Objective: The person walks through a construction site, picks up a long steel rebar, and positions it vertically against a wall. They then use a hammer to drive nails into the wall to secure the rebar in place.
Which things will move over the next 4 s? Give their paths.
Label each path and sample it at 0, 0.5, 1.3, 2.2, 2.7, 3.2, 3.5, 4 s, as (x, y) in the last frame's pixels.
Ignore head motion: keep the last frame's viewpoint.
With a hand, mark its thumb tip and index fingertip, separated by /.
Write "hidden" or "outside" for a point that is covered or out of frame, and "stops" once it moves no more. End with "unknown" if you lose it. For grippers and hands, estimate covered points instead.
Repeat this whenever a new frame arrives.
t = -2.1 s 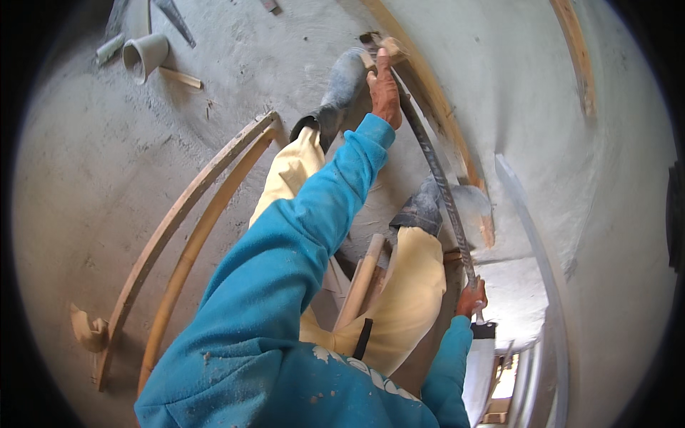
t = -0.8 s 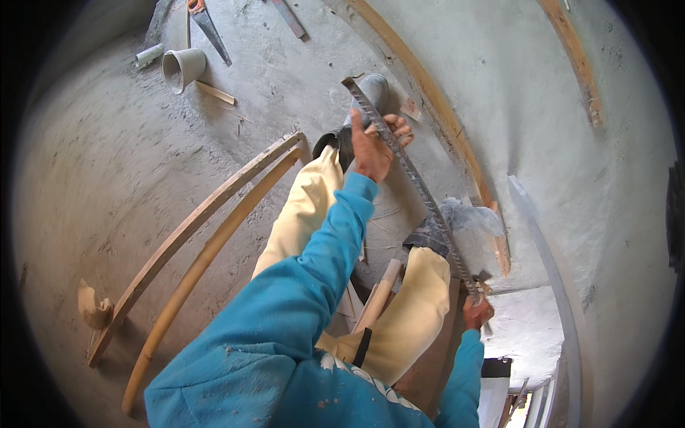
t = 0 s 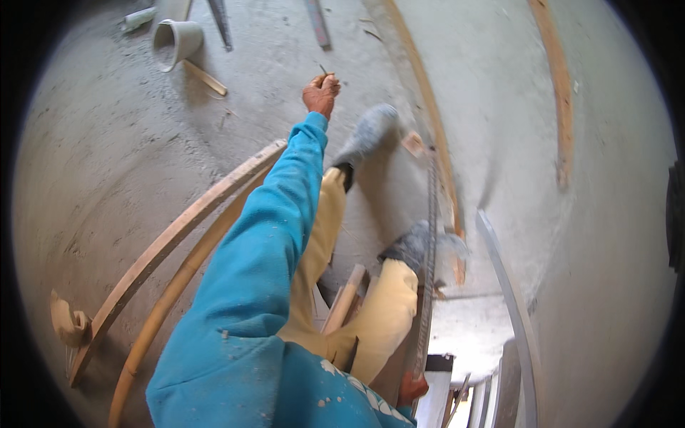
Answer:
steel rebar pry bar: (430, 267) (433, 270) (425, 270) (471, 238) (528, 190) (519, 198) (484, 113) outside
bunch of nails: (324, 72) (367, 41) (343, 92) (278, 170) (277, 205) (263, 190) (222, 174) (239, 197)
left hand: (332, 76)/(333, 74) (358, 51)/(364, 44) (342, 105)/(336, 103) (277, 179)/(282, 178) (278, 211)/(283, 209) (263, 199)/(276, 198) (219, 180)/(236, 178) (238, 205)/(251, 201)
right hand: (409, 371)/(415, 373) (403, 376)/(407, 382) (397, 369)/(399, 375) (436, 400)/(439, 404) (465, 381)/(465, 391) (469, 391)/(468, 403) (480, 384)/(492, 392) (474, 267)/(504, 334)

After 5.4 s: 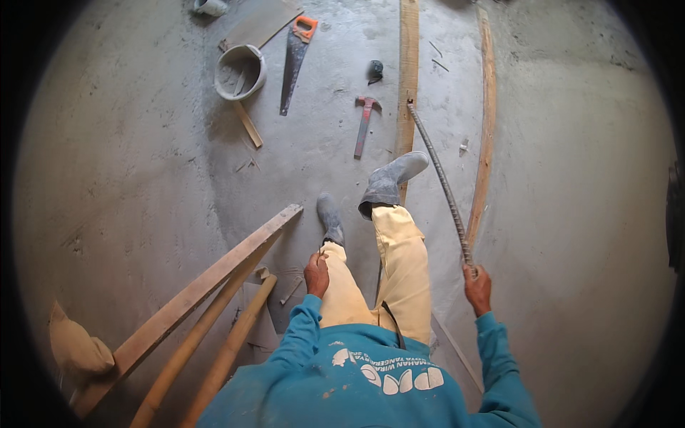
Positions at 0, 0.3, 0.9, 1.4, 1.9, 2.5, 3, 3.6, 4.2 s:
steel rebar pry bar: (445, 187) (426, 192) (416, 182) (428, 199) (417, 184) (412, 175) (434, 197) (391, 99) (323, 74)
bunch of nails: (320, 253) (307, 256) (296, 247) (305, 248) (319, 213) (357, 194) (377, 185) (339, 145) (295, 134)
left hand: (323, 258)/(327, 257) (310, 260)/(313, 260) (300, 255)/(301, 255) (306, 251)/(308, 250) (321, 221)/(317, 219) (359, 196)/(356, 199) (380, 190)/(378, 192) (340, 145)/(344, 149) (299, 132)/(306, 137)
right hand: (466, 266)/(470, 274) (428, 268)/(432, 275) (417, 256)/(420, 259) (430, 265)/(431, 271) (419, 262)/(421, 265) (424, 252)/(426, 254) (437, 304)/(438, 312) (396, 150)/(400, 161) (306, 99)/(311, 105)

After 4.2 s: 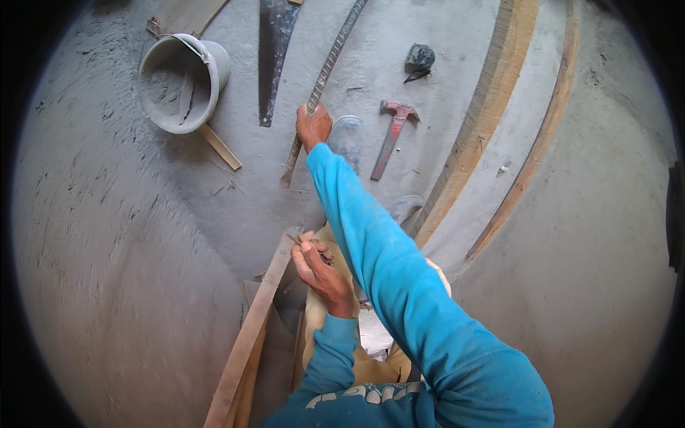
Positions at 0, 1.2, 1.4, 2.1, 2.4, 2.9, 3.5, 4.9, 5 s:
steel rebar pry bar: (330, 62) outside stops
red claw hammer: (391, 137) (392, 131) (389, 170) (449, 286) (445, 286) (440, 289) (434, 288) (482, 296) (486, 285)
small wooden block: hidden hidden hidden hidden hidden hidden (369, 270) (453, 73) (460, 69)
bunch of nails: (296, 240) (333, 223) (343, 220) (378, 253) (384, 259) hidden hidden hidden hidden
left hand: (304, 243)/(315, 236) (342, 231)/(343, 225) (350, 229)/(349, 223) (388, 252)/(388, 247) (383, 264)/(382, 256) (368, 244)/(375, 234) (369, 271)/(374, 260) (537, 141)/(497, 101) (543, 132)/(504, 94)
right hand: (301, 105)/(309, 112) (371, 148)/(385, 146) (373, 175)/(377, 172) (434, 304)/(426, 287) (438, 311)/(429, 297) (443, 315)/(429, 301) (432, 310)/(424, 291) (458, 303)/(453, 291) (465, 293)/(459, 282)

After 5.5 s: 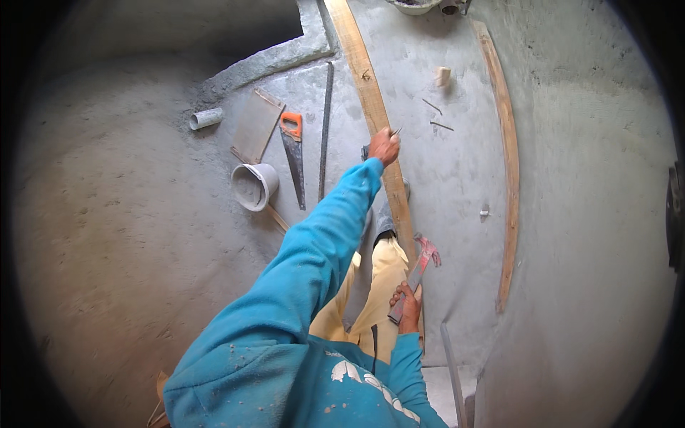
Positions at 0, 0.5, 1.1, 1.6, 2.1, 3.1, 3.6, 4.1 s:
red claw hammer: (416, 274) (405, 191) (375, 83) (385, 68) (380, 81) (385, 99) (389, 92) (425, 151)
bunch of nails: (396, 133) (321, 198) (294, 175) (289, 167) (298, 163) (317, 166) (315, 163) (320, 168)
bent nail: (366, 75) (366, 75) (366, 75) (367, 76) (364, 75) (373, 79) (375, 77) (418, 116)
left hand: (396, 136)/(393, 137) (324, 201)/(324, 197) (292, 179)/(295, 174) (287, 170)/(291, 169) (296, 166)/(299, 165) (317, 171)/(317, 168) (314, 167)/(315, 166) (318, 173)/(319, 170)
right hand: (404, 283)/(407, 281) (407, 234)/(412, 207) (393, 74)/(393, 82) (399, 45)/(403, 53) (393, 76)/(399, 80) (403, 126)/(404, 128) (402, 109)/(408, 111) (429, 185)/(434, 187)

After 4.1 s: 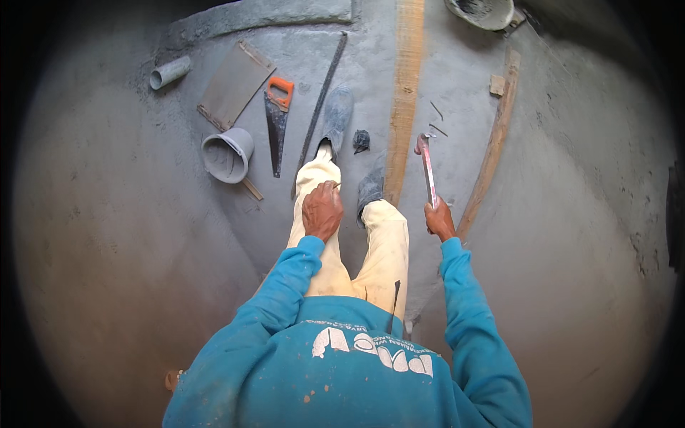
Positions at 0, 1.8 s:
red claw hammer: (428, 171) (369, 131)
bunch of nails: (336, 185) (345, 100)
bent nail: (431, 136) (436, 158)
left hand: (335, 192)/(335, 186) (341, 106)/(343, 100)
right hand: (426, 206)/(429, 207) (361, 162)/(364, 159)

